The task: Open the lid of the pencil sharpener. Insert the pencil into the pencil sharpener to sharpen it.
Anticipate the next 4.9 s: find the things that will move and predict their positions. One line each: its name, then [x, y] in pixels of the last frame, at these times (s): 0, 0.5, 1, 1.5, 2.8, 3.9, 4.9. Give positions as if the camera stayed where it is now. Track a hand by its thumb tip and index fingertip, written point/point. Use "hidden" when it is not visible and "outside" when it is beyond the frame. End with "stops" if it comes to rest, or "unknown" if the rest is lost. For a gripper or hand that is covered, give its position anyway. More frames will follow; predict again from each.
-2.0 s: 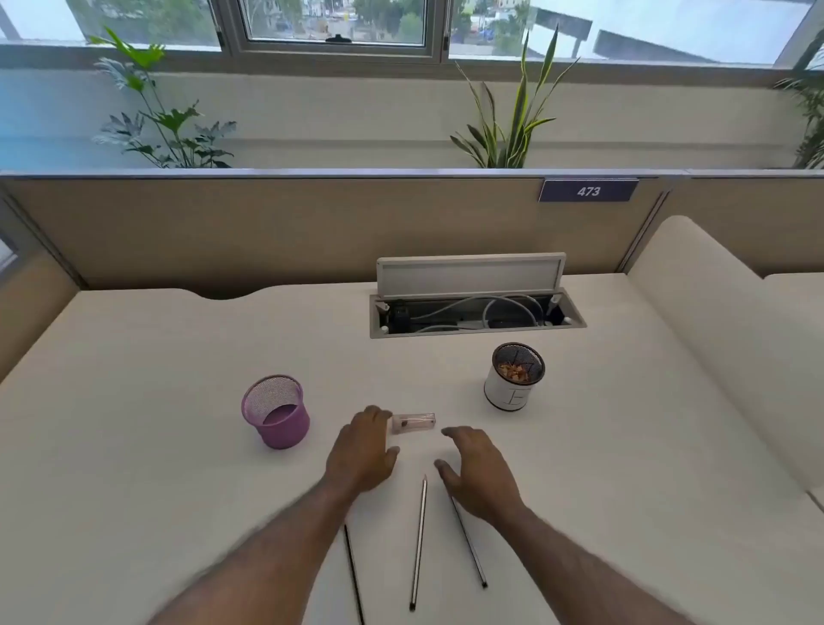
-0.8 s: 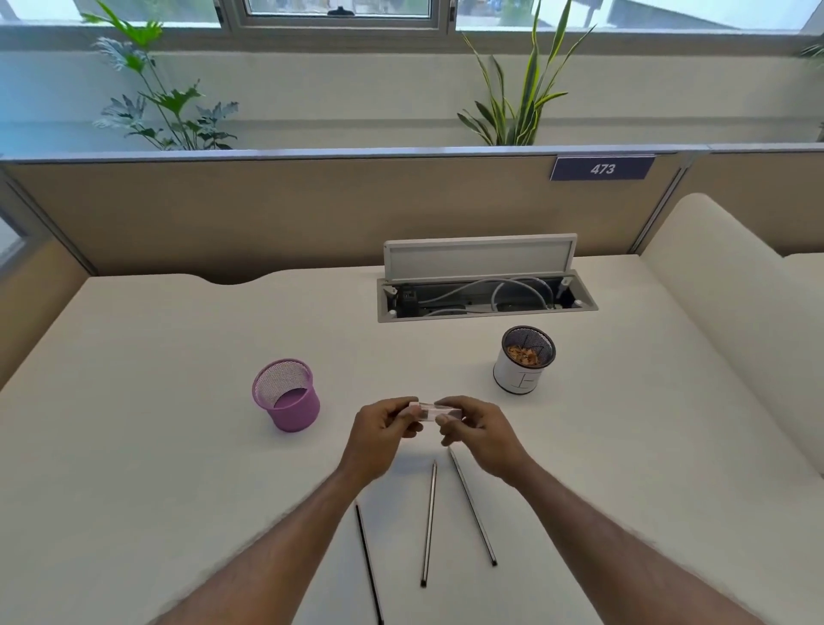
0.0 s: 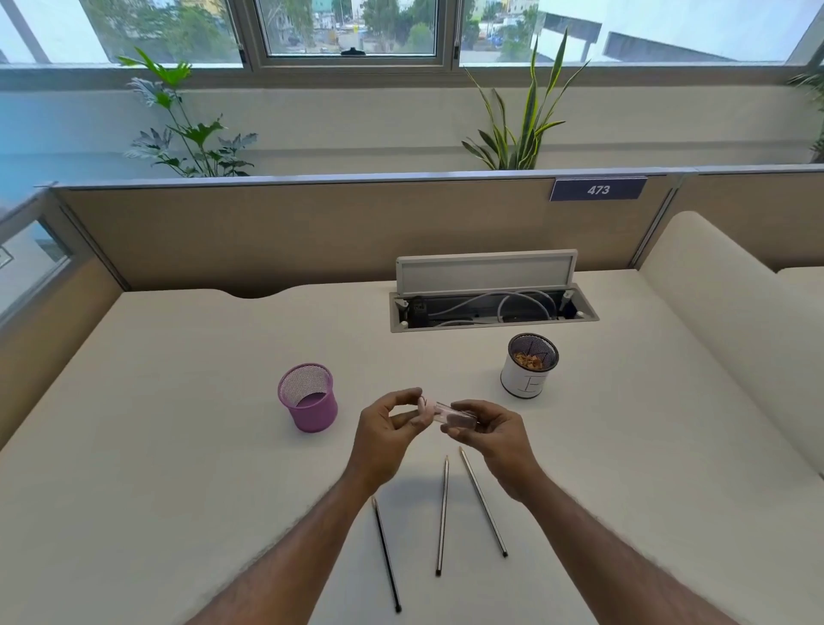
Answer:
clear and pink pencil sharpener: [445, 414] [442, 421] [419, 430] [422, 439] [402, 430] [384, 425] [384, 424]
black and silver pencil: [483, 501] [483, 501] [483, 501] [483, 501] [484, 500] [464, 458] [459, 465]
left hand: [429, 413]/[421, 392] [428, 429]/[411, 402] [437, 439]/[425, 424] [437, 442]/[424, 426] [404, 433]/[402, 423] [386, 421]/[396, 425] [384, 428]/[394, 419]
right hand: [448, 433]/[451, 408] [446, 443]/[453, 426] [443, 449]/[446, 428] [451, 450]/[435, 429] [482, 507]/[500, 509] [474, 471]/[463, 460] [463, 462]/[461, 474]

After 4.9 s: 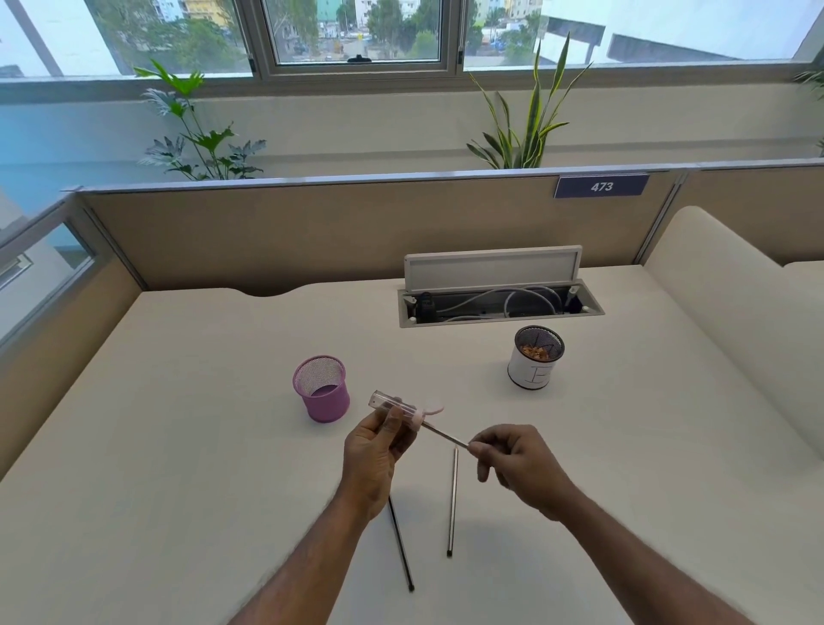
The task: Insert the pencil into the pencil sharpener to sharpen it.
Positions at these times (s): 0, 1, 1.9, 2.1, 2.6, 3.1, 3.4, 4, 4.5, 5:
clear and pink pencil sharpener: [397, 408] [395, 408] [400, 416] [400, 426] [403, 425] [405, 427] [406, 431] [408, 428] [408, 434] [411, 436]
black and silver pencil: [469, 447] [467, 452] [467, 466] [469, 467] [470, 464] [474, 467] [476, 470] [477, 476] stops
left hand: [396, 412]/[406, 404] [396, 409]/[404, 410] [401, 420]/[406, 418] [406, 428]/[409, 431] [406, 429]/[414, 428] [409, 429]/[413, 430] [410, 433]/[416, 435] [412, 434]/[417, 433] [412, 438]/[419, 442] [412, 441]/[422, 437]
right hand: [472, 444]/[471, 456] [453, 461]/[461, 460] [445, 479]/[456, 464] [455, 475]/[471, 471] [459, 462]/[467, 472] [455, 475]/[472, 466] [458, 470]/[478, 474] [445, 484]/[459, 467] [449, 471]/[475, 477] [455, 465]/[457, 486]

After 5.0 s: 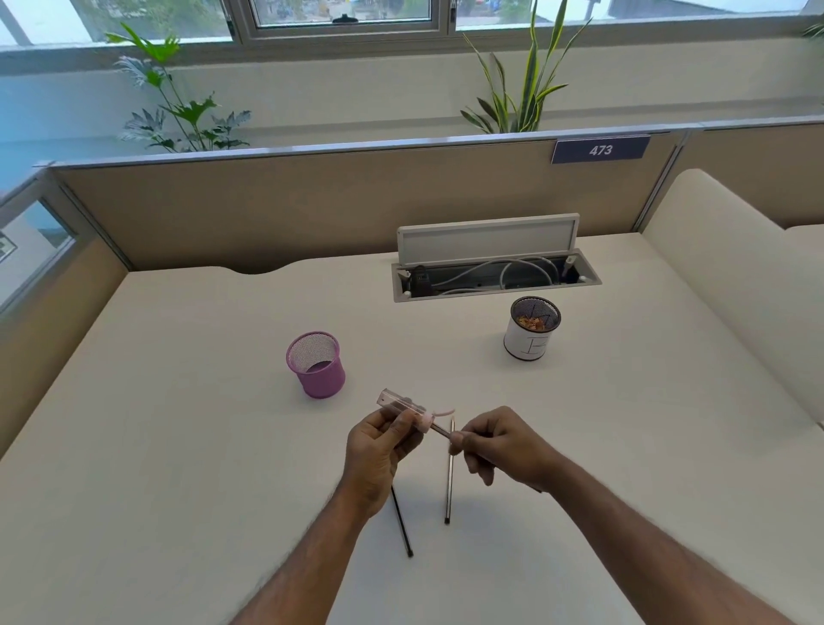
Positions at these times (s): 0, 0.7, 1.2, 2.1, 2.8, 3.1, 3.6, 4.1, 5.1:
clear and pink pencil sharpener: [406, 408] [406, 409] [406, 408] [411, 409] [406, 407] [386, 408] [397, 416] [402, 413] [411, 416]
black and silver pencil: [475, 448] [477, 440] [475, 446] [480, 448] [494, 462] [501, 466] [494, 456] [482, 449] [488, 427]
left hand: [407, 414]/[417, 410] [413, 411]/[418, 412] [409, 413]/[417, 410] [413, 414]/[423, 412] [408, 411]/[418, 407] [384, 405]/[398, 405] [390, 410]/[402, 409] [407, 409]/[412, 408] [404, 415]/[411, 412]
right hand: [450, 436]/[453, 456] [453, 437]/[462, 438] [450, 435]/[455, 448] [449, 432]/[454, 447] [457, 436]/[459, 458] [465, 439]/[467, 454] [459, 436]/[464, 444] [456, 436]/[456, 441] [456, 420]/[458, 428]

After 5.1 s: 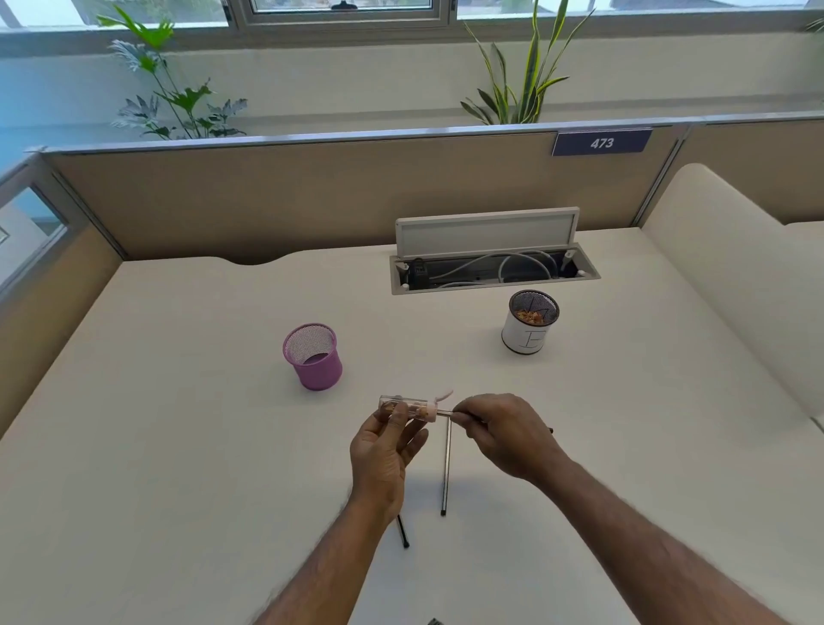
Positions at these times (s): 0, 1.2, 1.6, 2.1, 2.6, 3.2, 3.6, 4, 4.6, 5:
left hand: [402, 408]/[408, 405] [403, 408]/[411, 397] [405, 408]/[413, 405] [405, 416]/[416, 405] [404, 425]/[417, 418] [405, 425]/[418, 417] [405, 421]/[415, 414] stops
right hand: [454, 413]/[456, 421] [452, 438]/[465, 427] [455, 426]/[460, 425] [456, 426]/[461, 438] [456, 420]/[458, 419] [455, 418]/[456, 419] [456, 425]/[459, 433] [457, 428]/[463, 422] [459, 425]/[460, 433] [466, 422]/[471, 439]

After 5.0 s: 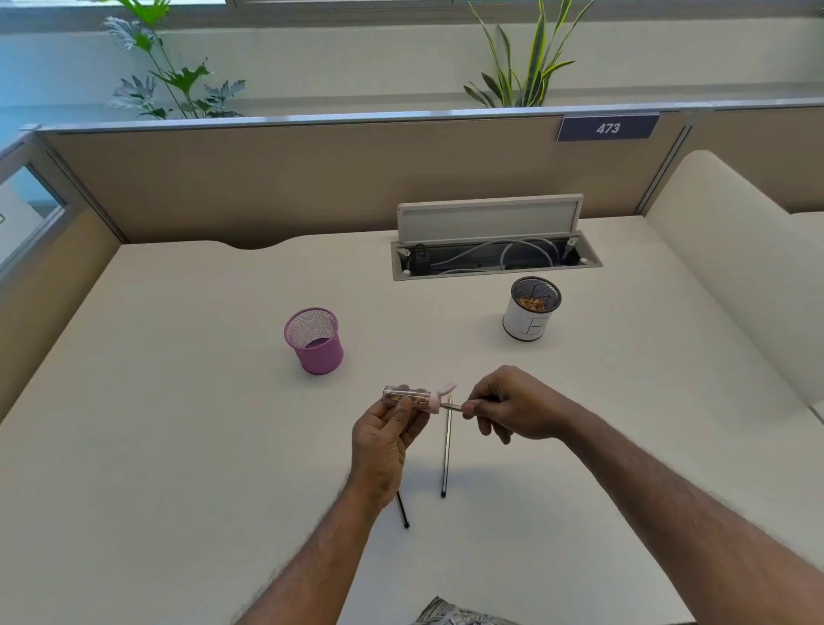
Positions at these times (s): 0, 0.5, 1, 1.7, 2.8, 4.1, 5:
clear and pink pencil sharpener: [411, 398] [373, 393] [384, 401] [400, 401] [409, 403] stops
black and silver pencil: [489, 415] [509, 421] [509, 435] [493, 427] [488, 406] [488, 422] [488, 422]
left hand: [406, 400]/[416, 390] [358, 392]/[373, 389] [377, 399]/[391, 399] [397, 400]/[398, 392] [406, 408]/[409, 396] stops
right hand: [467, 405]/[472, 422] [479, 411]/[481, 416] [479, 421]/[484, 422] [459, 422]/[462, 420] [452, 408]/[456, 405] [454, 415]/[461, 426] [454, 418]/[459, 423]

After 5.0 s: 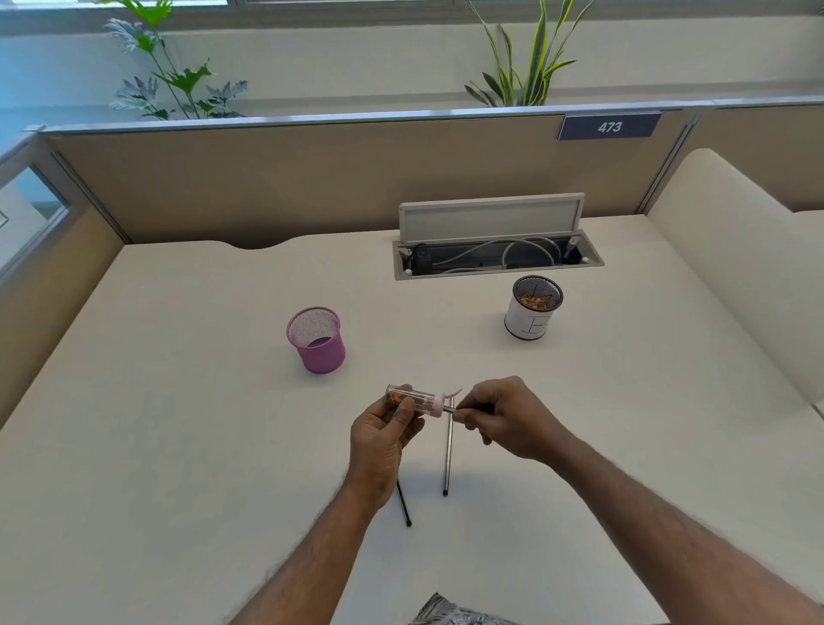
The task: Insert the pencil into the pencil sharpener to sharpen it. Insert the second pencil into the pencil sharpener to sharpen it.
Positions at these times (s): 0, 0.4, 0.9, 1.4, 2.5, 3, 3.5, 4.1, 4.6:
clear and pink pencil sharpener: [415, 401] [391, 394] [386, 403] [373, 409] [373, 409] [365, 405] [359, 405] [358, 399] [378, 401]
black and silver pencil: [491, 420] [500, 426] [508, 446] [498, 462] [498, 454] stops
black and silver pencil: [399, 486] [399, 486] [399, 486] [399, 486] [399, 486] [387, 450] [379, 439] [394, 394] [397, 431]
left hand: [407, 401]/[414, 390] [384, 398]/[390, 386] [378, 405]/[384, 396] [365, 412]/[373, 402] [364, 411]/[372, 401] [357, 407]/[365, 400] [352, 405]/[359, 398] [348, 401]/[362, 396] [372, 399]/[380, 394]
right hand: [456, 416]/[461, 421] [469, 415]/[475, 428] [477, 426]/[484, 425] [482, 436]/[485, 433] [475, 424]/[486, 419] [384, 465]/[409, 465] [399, 460]/[411, 466] [451, 428]/[448, 424] [453, 428]/[447, 423]

